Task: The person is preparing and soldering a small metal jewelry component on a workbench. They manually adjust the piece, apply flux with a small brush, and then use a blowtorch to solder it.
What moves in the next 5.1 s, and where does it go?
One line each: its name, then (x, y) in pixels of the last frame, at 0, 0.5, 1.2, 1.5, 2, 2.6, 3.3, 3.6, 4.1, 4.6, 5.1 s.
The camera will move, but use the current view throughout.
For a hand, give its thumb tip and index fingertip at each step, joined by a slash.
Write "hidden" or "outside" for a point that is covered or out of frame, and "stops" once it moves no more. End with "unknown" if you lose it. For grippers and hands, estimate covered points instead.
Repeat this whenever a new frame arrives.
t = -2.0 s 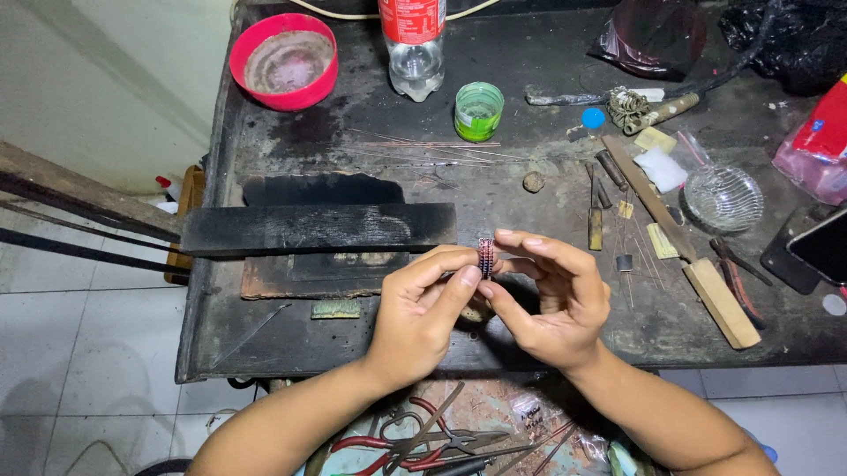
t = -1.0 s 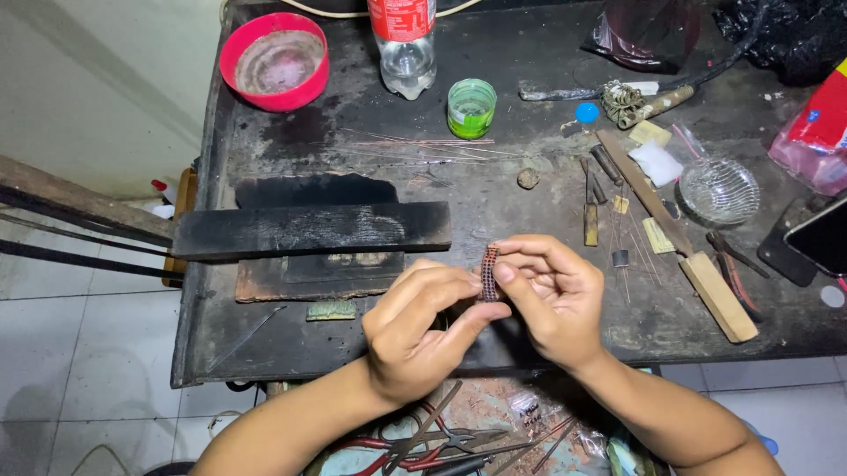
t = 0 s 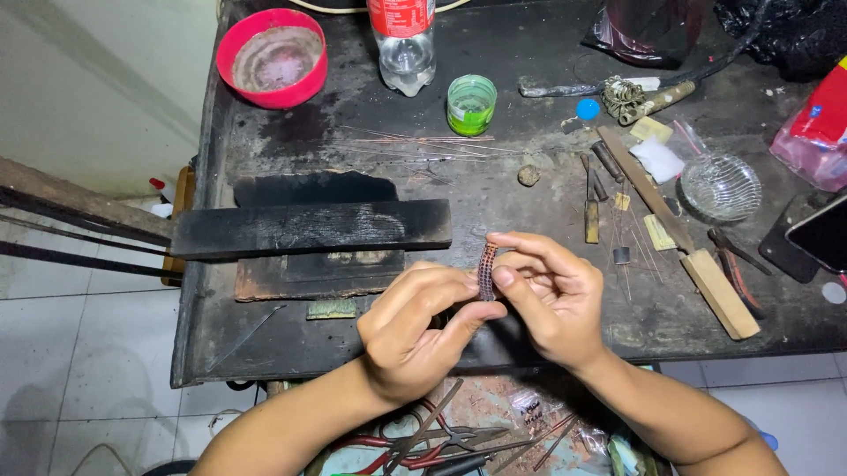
curved beaded metal jewelry piece: (486, 271) (489, 268) (486, 282) (493, 290) (484, 303) (475, 279) (492, 253) (512, 238) (514, 236) (525, 262) (493, 344)
thin red-handled flux brush: hidden hidden hidden hidden hidden hidden hidden (423, 334) (402, 336) stops
left hand: (500, 311)/(473, 292) (473, 285)/(460, 286) (468, 302)/(455, 298) (469, 294)/(471, 285) (494, 318)/(490, 295) (484, 291)/(476, 271) (482, 276)/(476, 238) (412, 309)/(403, 272) (392, 348)/(381, 321) (386, 342)/(390, 341) (387, 340)/(391, 341)
right hand: (498, 273)/(494, 241) (519, 274)/(515, 266) (516, 286)/(509, 276) (513, 307)/(509, 294) (507, 334)/(536, 288) (486, 304)/(505, 271) (507, 264)/(521, 264) (535, 249)/(546, 248) (534, 246)/(547, 242) (549, 270)/(563, 262) (499, 346)/(504, 325)

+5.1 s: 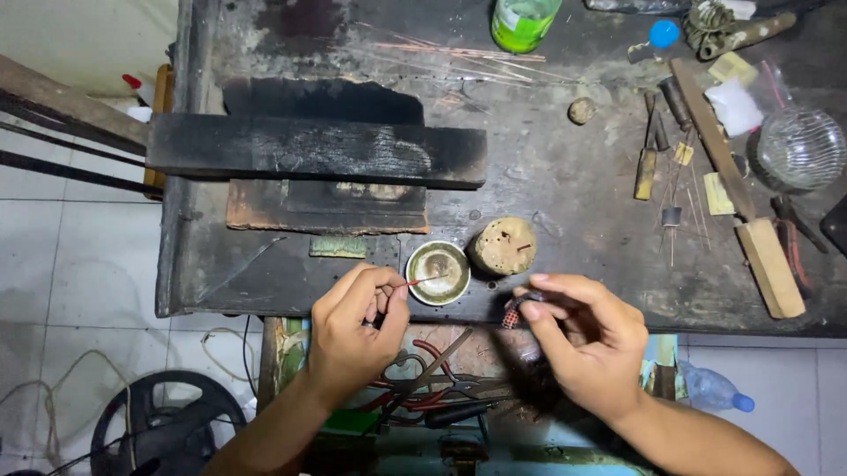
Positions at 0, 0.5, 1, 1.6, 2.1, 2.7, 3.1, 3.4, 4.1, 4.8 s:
curved beaded metal jewelry piece: (520, 304) (511, 308) (497, 304) (492, 300) (500, 305) stops
thin red-handled flux brush: (420, 280) (422, 277) (423, 278) (427, 279) (444, 312) stops
left hand: (399, 288)/(404, 290) (400, 285)/(405, 291) (405, 284)/(408, 290) (402, 284)/(409, 288) (416, 314)/(421, 317) (423, 317)/(426, 319) (423, 318)/(429, 317) (423, 317)/(428, 314) (421, 319)/(428, 316) (415, 314)/(421, 314)
right hand: (527, 307)/(537, 284) (517, 322)/(527, 291) (504, 316)/(521, 293) (495, 303)/(508, 286) (498, 317)/(520, 304) stops

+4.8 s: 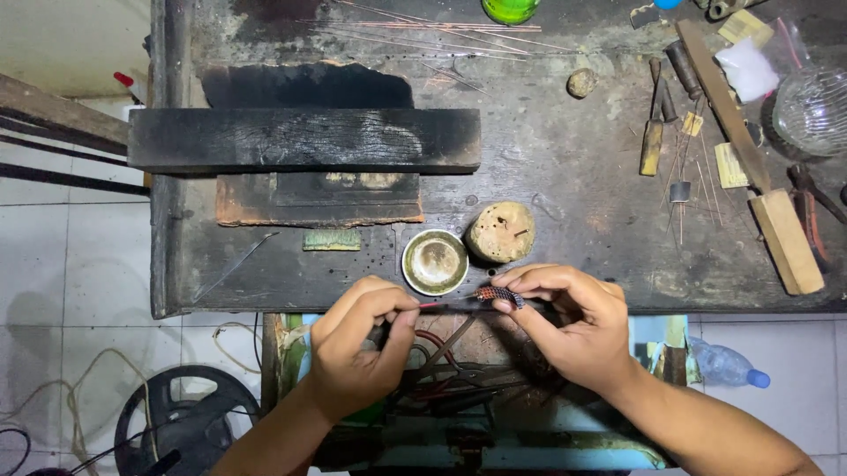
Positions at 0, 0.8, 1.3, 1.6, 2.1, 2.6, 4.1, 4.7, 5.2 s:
thin red-handled flux brush: (435, 304) (422, 272) (423, 272) (424, 287) (437, 297) (438, 297) (420, 268) (418, 275) (442, 304)
left hand: (409, 307)/(415, 307) (397, 278)/(402, 284) (397, 278)/(404, 284) (401, 288)/(407, 296) (414, 296)/(418, 308) (415, 294)/(421, 307) (395, 274)/(402, 280) (396, 278)/(399, 282) (420, 303)/(426, 304)
right hand: (499, 304)/(519, 294) (497, 293)/(515, 284) (498, 292)/(512, 282) (496, 294)/(513, 282) (497, 307)/(517, 288) (497, 310)/(515, 291) (497, 288)/(502, 292) (497, 291)/(504, 292) (498, 304)/(506, 299)

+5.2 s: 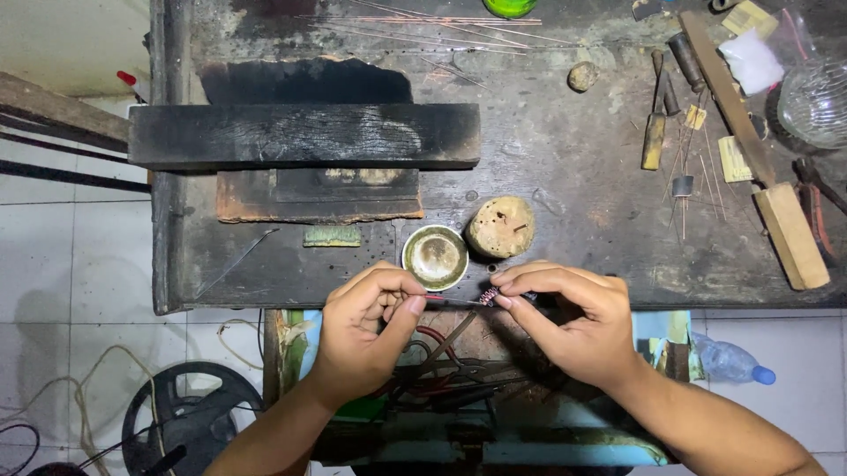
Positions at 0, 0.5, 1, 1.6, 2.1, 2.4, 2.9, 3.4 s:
curved beaded metal jewelry piece: (491, 295) (490, 296) (490, 296) (489, 294) (408, 213) (349, 156) (383, 121) (386, 121)
thin red-handled flux brush: (442, 300) (444, 299) (443, 296) (413, 273) (400, 280) (395, 282) (386, 284) (386, 284)
left hand: (419, 299)/(425, 300) (421, 297)/(425, 296) (418, 296)/(425, 294) (395, 275)/(396, 275) (376, 267)/(375, 262) (328, 246)/(336, 239) stops
right hand: (497, 299)/(505, 294) (498, 300)/(505, 295) (498, 300)/(505, 294) (499, 292)/(501, 296) (429, 305)/(437, 301) (351, 156)/(357, 113) (391, 121)/(397, 85) (386, 125)/(396, 85)

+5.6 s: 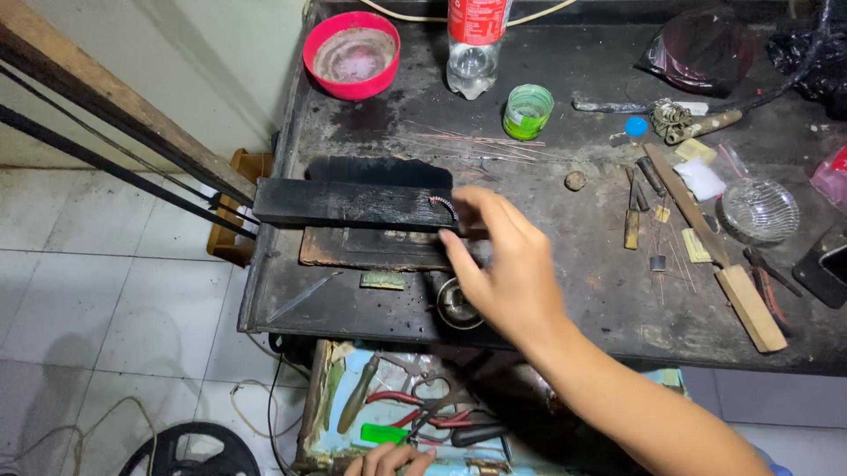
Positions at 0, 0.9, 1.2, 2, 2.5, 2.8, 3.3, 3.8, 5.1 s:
small round flux dish: (459, 304) (459, 316) (567, 216) (586, 220) stops
long-necked metal blowtorch: hidden hidden hidden hidden (138, 442) (366, 450) (508, 325) (500, 311) (490, 369)
green lighter: (384, 434) (384, 434) (384, 434) (384, 434) (384, 434) (384, 434) (402, 375) (359, 391) (469, 305)
light blue tool drawer: (487, 413) (487, 383) stops
left hand: (430, 465)/(434, 457) (450, 402)/(421, 374) (371, 394)/(331, 359) (208, 244)/(218, 250) (246, 469)/(256, 457) (362, 456)/(384, 431) (395, 371)/(393, 363) (363, 403)/(361, 369) (460, 278)/(483, 300)
right hand: (447, 235)/(454, 202) (467, 347)/(467, 265) (561, 254)/(581, 172) (650, 253)/(668, 239) outside outside (502, 418)/(465, 404) (481, 389)/(457, 368) (478, 455)/(500, 384)

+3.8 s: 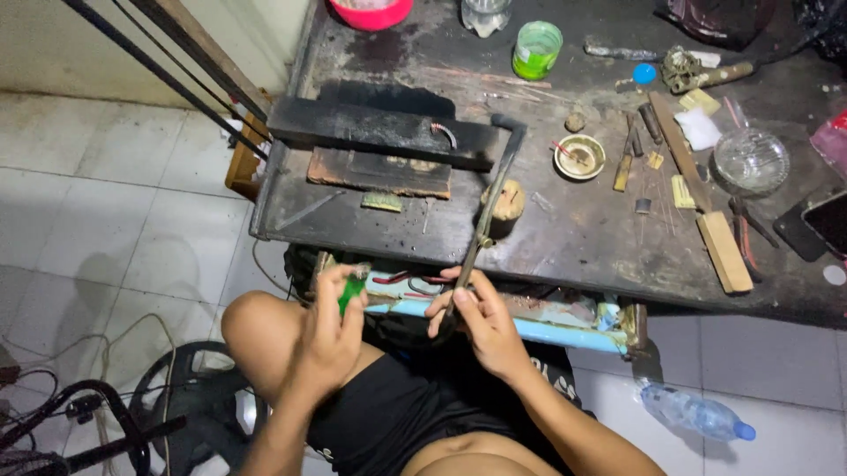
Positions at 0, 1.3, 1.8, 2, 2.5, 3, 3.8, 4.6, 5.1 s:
long-necked metal blowtorch: (483, 227) (470, 282) (446, 253) (410, 241) (397, 238) (404, 239) (398, 236) (402, 234) (407, 234)
green lighter: (352, 291) (456, 220) (385, 288) (370, 281) stops
left hand: (355, 299)/(355, 272) (450, 196)/(468, 215) (410, 288)/(397, 267) (410, 303)/(403, 280) (397, 301)/(387, 281) (405, 297)/(399, 277) (403, 298)/(393, 279) (407, 299)/(399, 279) (411, 300)/(403, 281)
right hand: (458, 293)/(440, 276) (451, 353)/(477, 295) (428, 334)/(452, 271) (409, 328)/(424, 268) (394, 372)/(386, 365) (403, 368)/(395, 363) (402, 376)/(397, 349) (404, 372)/(406, 330) (406, 371)/(399, 348)

